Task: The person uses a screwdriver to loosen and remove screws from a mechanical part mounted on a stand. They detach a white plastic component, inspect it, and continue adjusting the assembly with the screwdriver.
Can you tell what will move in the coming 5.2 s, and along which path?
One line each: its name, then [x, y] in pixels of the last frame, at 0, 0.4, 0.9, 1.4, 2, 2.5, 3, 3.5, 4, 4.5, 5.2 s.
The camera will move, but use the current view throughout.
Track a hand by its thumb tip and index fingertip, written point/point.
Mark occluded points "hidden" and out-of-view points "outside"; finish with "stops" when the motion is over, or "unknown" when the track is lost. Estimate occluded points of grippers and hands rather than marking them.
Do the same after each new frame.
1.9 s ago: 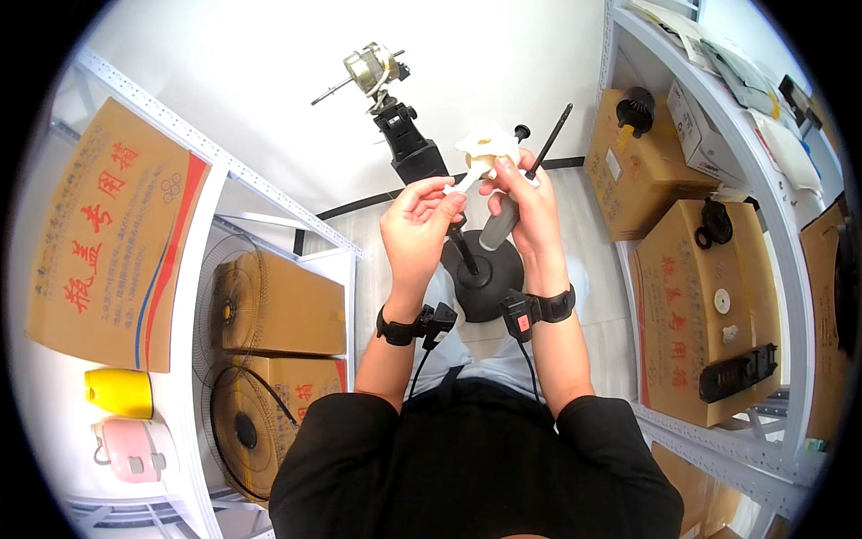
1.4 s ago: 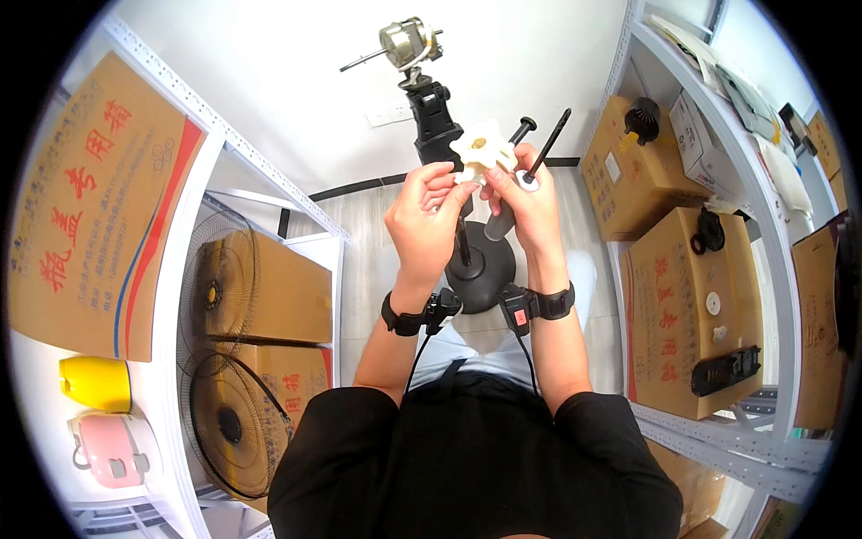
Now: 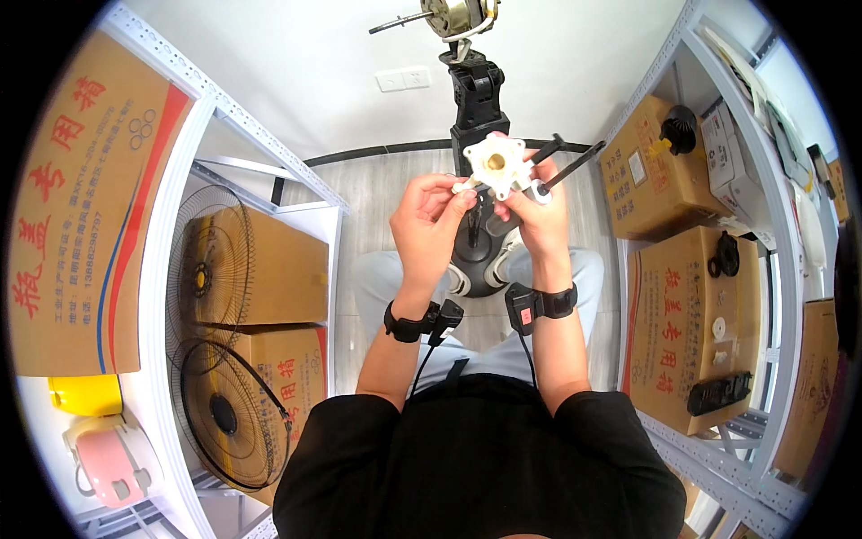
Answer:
white plastic gearbox with black knob: [497, 164] [488, 173] [485, 176] [487, 189] [455, 193] [457, 198] [484, 224] [483, 226] [492, 226] [483, 226] [482, 222]
gray-handled screwdriver: [540, 191] [534, 199] [531, 202] [524, 206] [531, 205] [533, 205] [533, 196] [536, 194] [528, 193] [538, 192] [540, 200]
left hand: [467, 193]/[453, 180] [470, 199]/[458, 184] [477, 200]/[459, 166] [479, 195]/[473, 159] [417, 192]/[459, 162] [420, 198]/[466, 167] [453, 200]/[492, 211] [457, 196]/[494, 215] [467, 195]/[505, 208] [457, 193]/[505, 218] [453, 209]/[482, 210]
right hand: [503, 186]/[512, 151] [492, 198]/[505, 171] [489, 201]/[496, 171] [484, 212]/[494, 179] [505, 208]/[512, 184] [516, 214]/[518, 177] [494, 193]/[499, 176] [494, 194]/[503, 178] [496, 190]/[498, 181] [506, 189]/[503, 177] [497, 203]/[502, 192]

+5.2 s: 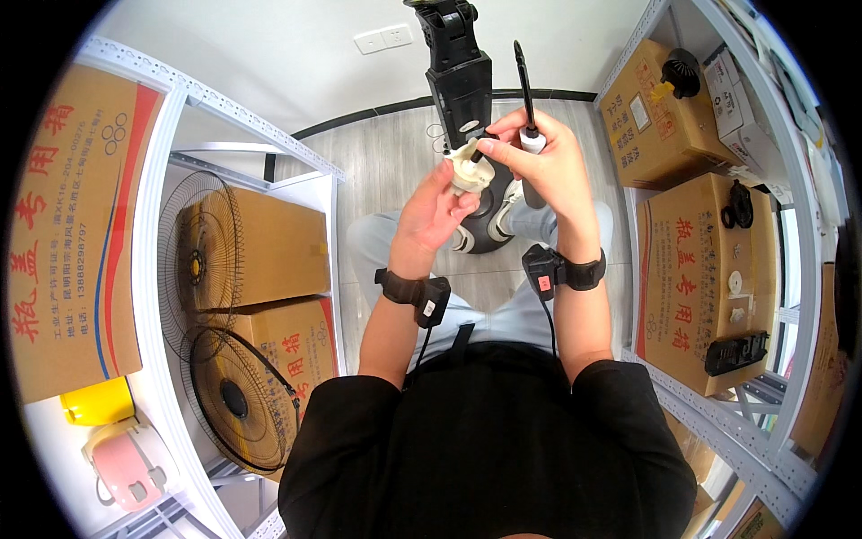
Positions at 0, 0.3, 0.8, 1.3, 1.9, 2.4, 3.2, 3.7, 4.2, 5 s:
white plastic gearbox with black knob: [470, 168] [465, 168] [432, 149] [398, 152] [410, 150] [418, 159] [441, 167] stops
gray-handled screwdriver: [532, 139] [525, 144] [525, 146] [483, 176] [463, 194] [471, 201] stops
left hand: [437, 158]/[471, 157] [433, 157]/[465, 155] [389, 152]/[430, 135] [366, 146]/[399, 137] [374, 142]/[395, 133] [386, 154]/[402, 142] [418, 157]/[428, 152] [416, 162]/[431, 159] stops
right hand: [483, 144]/[488, 133] [481, 150]/[483, 133] [496, 154]/[507, 125] [475, 188]/[474, 158] [479, 218]/[473, 191] [486, 223]/[482, 197] stops

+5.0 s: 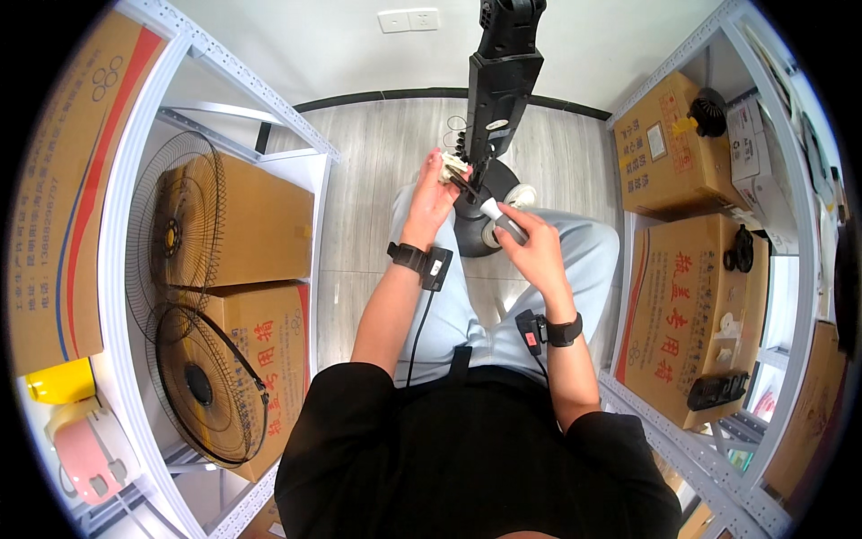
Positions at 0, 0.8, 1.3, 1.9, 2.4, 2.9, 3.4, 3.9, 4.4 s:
white plastic gearbox with black knob: [453, 167] [442, 165] [439, 165] [436, 159] stops
gray-handled screwdriver: [490, 208] [486, 191] [487, 183] [492, 186] [491, 189] [487, 196] [494, 195] [495, 189] [491, 196]
left hand: [431, 156]/[442, 151] [420, 153]/[432, 152] [417, 154]/[427, 148] [416, 155]/[422, 143] [412, 155]/[417, 141] stops
right hand: [500, 231]/[502, 205] [518, 204]/[525, 200] [517, 203]/[527, 189] [522, 202]/[535, 189] [523, 203]/[529, 195] [515, 211]/[515, 208] [531, 203]/[526, 201] [534, 199]/[537, 195] [525, 201]/[520, 202]

